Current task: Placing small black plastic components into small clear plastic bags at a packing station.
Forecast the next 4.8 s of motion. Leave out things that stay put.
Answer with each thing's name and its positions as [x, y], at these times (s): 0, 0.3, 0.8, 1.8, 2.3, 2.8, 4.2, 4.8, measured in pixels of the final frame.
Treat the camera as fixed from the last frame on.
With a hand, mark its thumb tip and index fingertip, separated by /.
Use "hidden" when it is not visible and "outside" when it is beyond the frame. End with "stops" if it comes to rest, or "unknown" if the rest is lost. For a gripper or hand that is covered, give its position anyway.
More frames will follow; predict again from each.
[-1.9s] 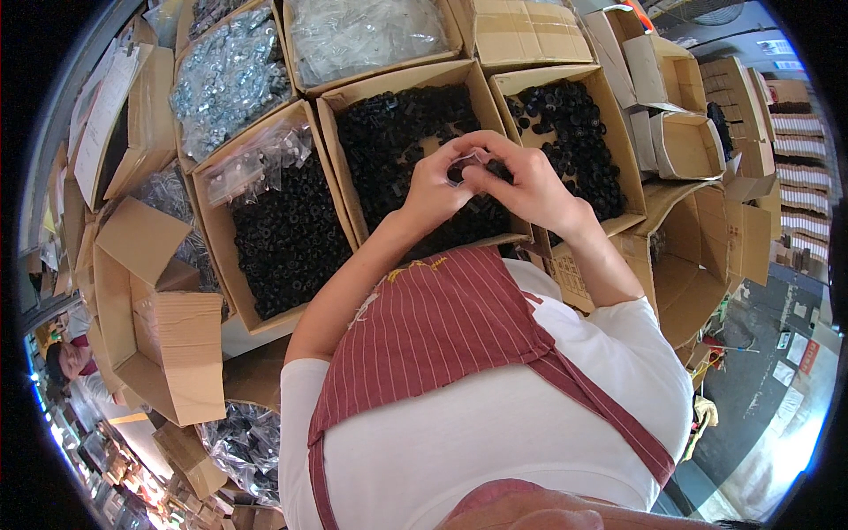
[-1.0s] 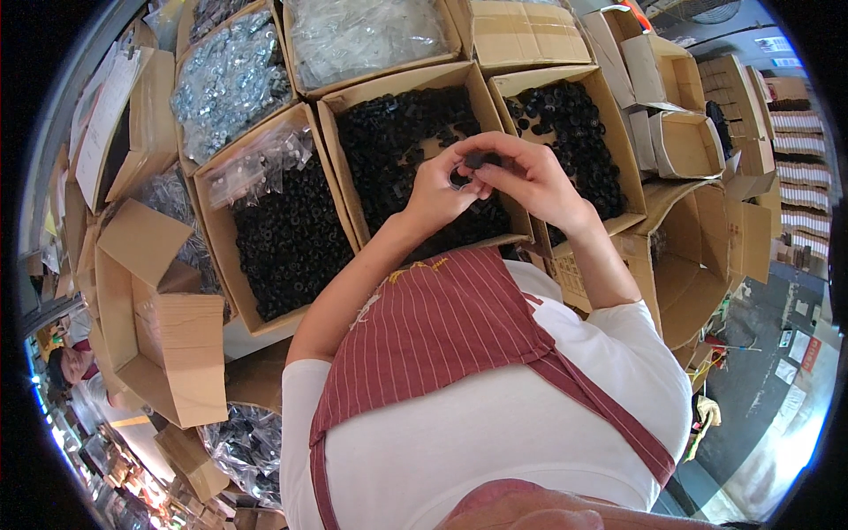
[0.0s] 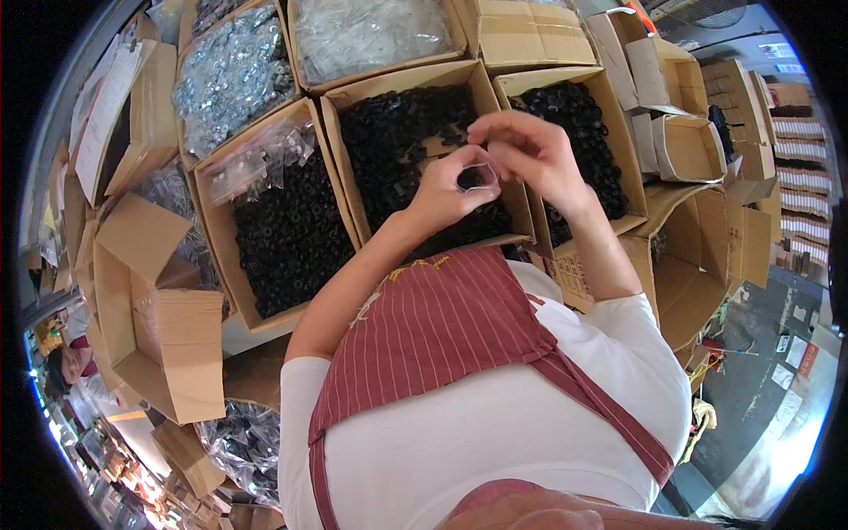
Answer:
small clear zip bag of black parts: [476, 176] [493, 210] [492, 206] [470, 179] [469, 171] [468, 179] [446, 126] [461, 124]
left hand: [497, 194]/[498, 169] [505, 233]/[511, 218] [501, 227]/[506, 213] [489, 193]/[487, 165] [478, 181]/[479, 144] [481, 170]/[492, 130] [440, 134]/[428, 92] [440, 138]/[434, 96]
right hand: [494, 152]/[474, 133] [430, 161]/[421, 148] [397, 173]/[404, 157] [482, 177]/[485, 171] [474, 168]/[477, 159] [479, 209]/[465, 169] [477, 155]/[460, 136] [482, 141]/[469, 137]

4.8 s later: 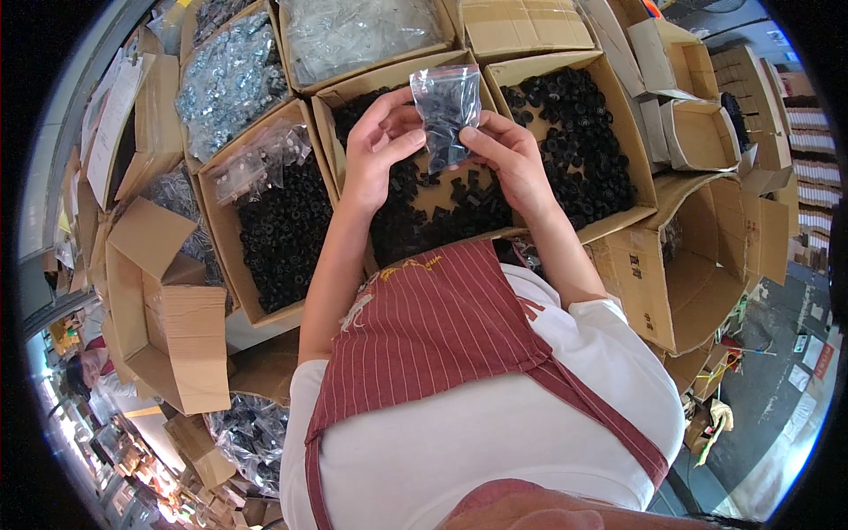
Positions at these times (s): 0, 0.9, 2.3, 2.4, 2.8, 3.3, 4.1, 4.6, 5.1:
small clear zip bag of black parts: [445, 115] [444, 119] [430, 138] [430, 136] [432, 139] [434, 141] [446, 137] [450, 159] [442, 154]
left hand: [423, 131]/[417, 89] [418, 126]/[415, 96] [421, 123]/[427, 115] [419, 121]/[426, 109] [427, 127]/[430, 116] [434, 131]/[434, 124] [423, 129]/[431, 118] [430, 130]/[431, 128] [437, 139]/[435, 139]
right hand: [468, 131]/[456, 128] [462, 140]/[455, 128] [456, 155]/[446, 143] [458, 153]/[448, 140] [450, 153]/[447, 141] [451, 152]/[449, 146] [470, 134]/[457, 130] [465, 133]/[463, 131] [449, 148]/[453, 140]

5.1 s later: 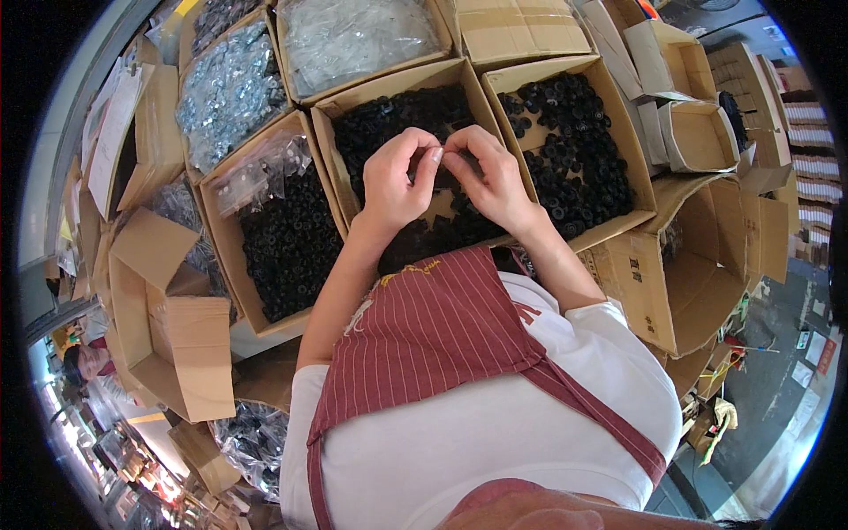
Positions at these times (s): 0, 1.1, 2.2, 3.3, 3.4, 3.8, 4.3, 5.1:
small clear zip bag of black parts: [441, 164] [450, 190] hidden hidden hidden hidden hidden hidden
small clear zip bag with silver nuts: hidden hidden hidden [255, 188] [270, 204] [291, 219] [319, 242] [341, 165]
left hand: [436, 150]/[434, 150] [393, 151]/[408, 153] [322, 207]/[304, 179] [231, 180]/[230, 165] [247, 193]/[248, 180] [301, 217]/[289, 211] [341, 242]/[315, 226] [365, 178]/[356, 160]
right hand: [448, 158]/[452, 150] [520, 183]/[442, 194] [486, 271]/[479, 252] [382, 215]/[368, 207] [379, 215]/[366, 206] [351, 232]/[325, 220] [369, 258]/[328, 249] [417, 147]/[422, 128]

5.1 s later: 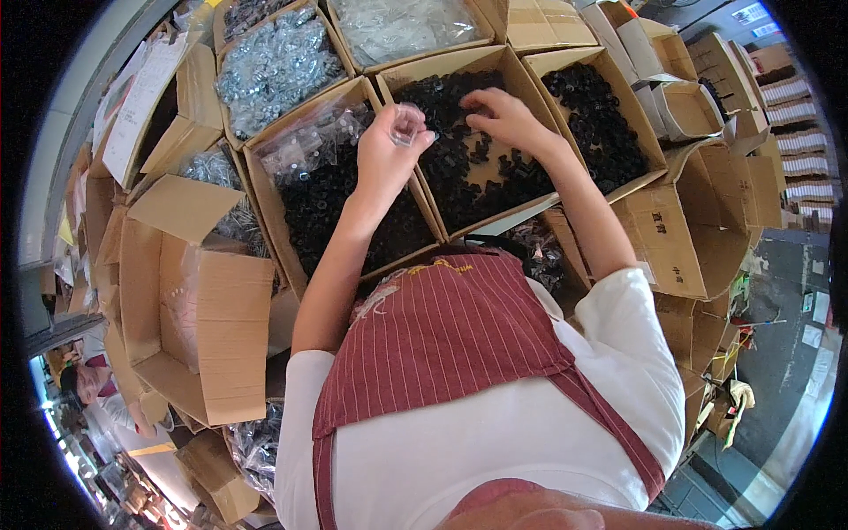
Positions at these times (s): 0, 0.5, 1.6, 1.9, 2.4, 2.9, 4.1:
small clear zip bag with silver nuts: [407, 125] [410, 137] [430, 158] [433, 153] stops
handful of small black plastic clips: hidden hidden [467, 144] [454, 140] [446, 135] [486, 124] hidden
left hand: [430, 136]/[421, 120] [438, 141]/[430, 126] [457, 166]/[455, 144] [456, 162]/[453, 131] [457, 163]/[451, 137] [456, 159]/[451, 145] [464, 162]/[461, 148]
right hand: [468, 118]/[469, 104] [447, 208]/[444, 184] [445, 150]/[430, 135] [445, 155]/[422, 136] [435, 157]/[419, 130] [492, 107]/[462, 101] [477, 166]/[474, 148]

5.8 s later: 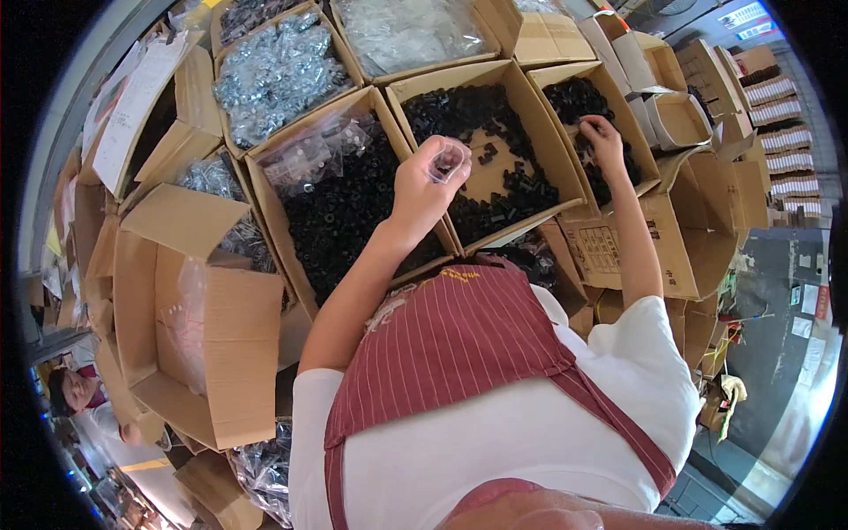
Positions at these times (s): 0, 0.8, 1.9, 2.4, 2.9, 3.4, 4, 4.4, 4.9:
small clear zip bag with silver nuts: [445, 163] [456, 172] [451, 166] [453, 164] [453, 163] [416, 165] [399, 165] [399, 170] [397, 173]
handful of round black plastic caps: hidden [523, 154] [488, 165] [490, 170] [507, 158] [511, 177] [490, 202] [490, 175] [493, 185]
left hand: [468, 169]/[467, 161] [478, 180]/[478, 170] [472, 173]/[473, 142] [475, 169]/[471, 147] [475, 169]/[473, 150] [425, 138]/[437, 125] [358, 119]/[392, 110] [352, 122]/[398, 112] [344, 128]/[401, 111]
right hand: [580, 128]/[582, 117] [516, 126]/[501, 140] [463, 129]/[443, 143] [465, 138]/[435, 139] [473, 131]/[454, 145] [490, 182]/[493, 192] [470, 184]/[463, 202] [491, 179]/[467, 167] [488, 177]/[471, 181]

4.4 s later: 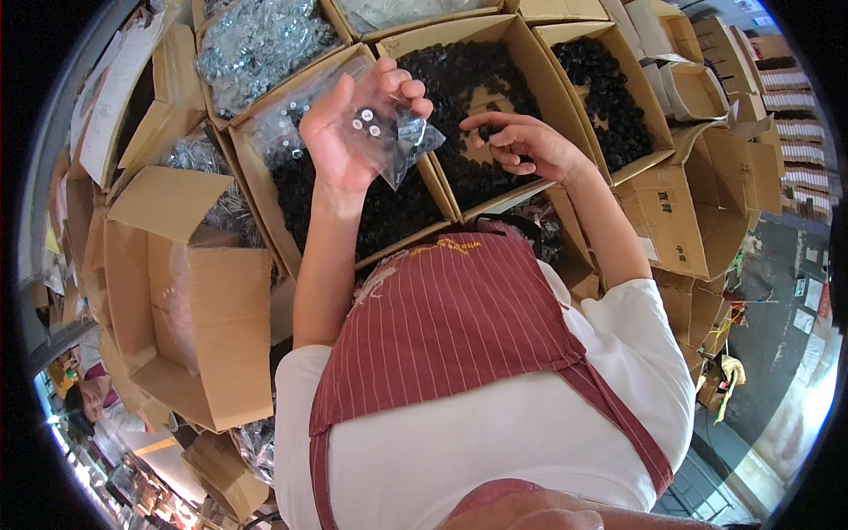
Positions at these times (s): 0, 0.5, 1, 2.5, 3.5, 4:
small clear zip bag with silver nuts: [388, 129] [385, 132] [388, 139] [457, 132] [457, 134] [417, 117]
handful of round black plastic caps: [493, 134] [497, 144] [494, 141] [507, 123] [460, 86] hidden
left hand: [333, 79]/[385, 65] [323, 86]/[388, 63] [348, 111]/[412, 90] [485, 160]/[491, 111] [486, 147]/[485, 116] [454, 116]/[445, 86]
right hand: [494, 138]/[468, 125] [491, 136]/[473, 140] [488, 140]/[474, 139] [479, 138]/[458, 106] [478, 52]/[424, 65] [511, 53]/[482, 44]

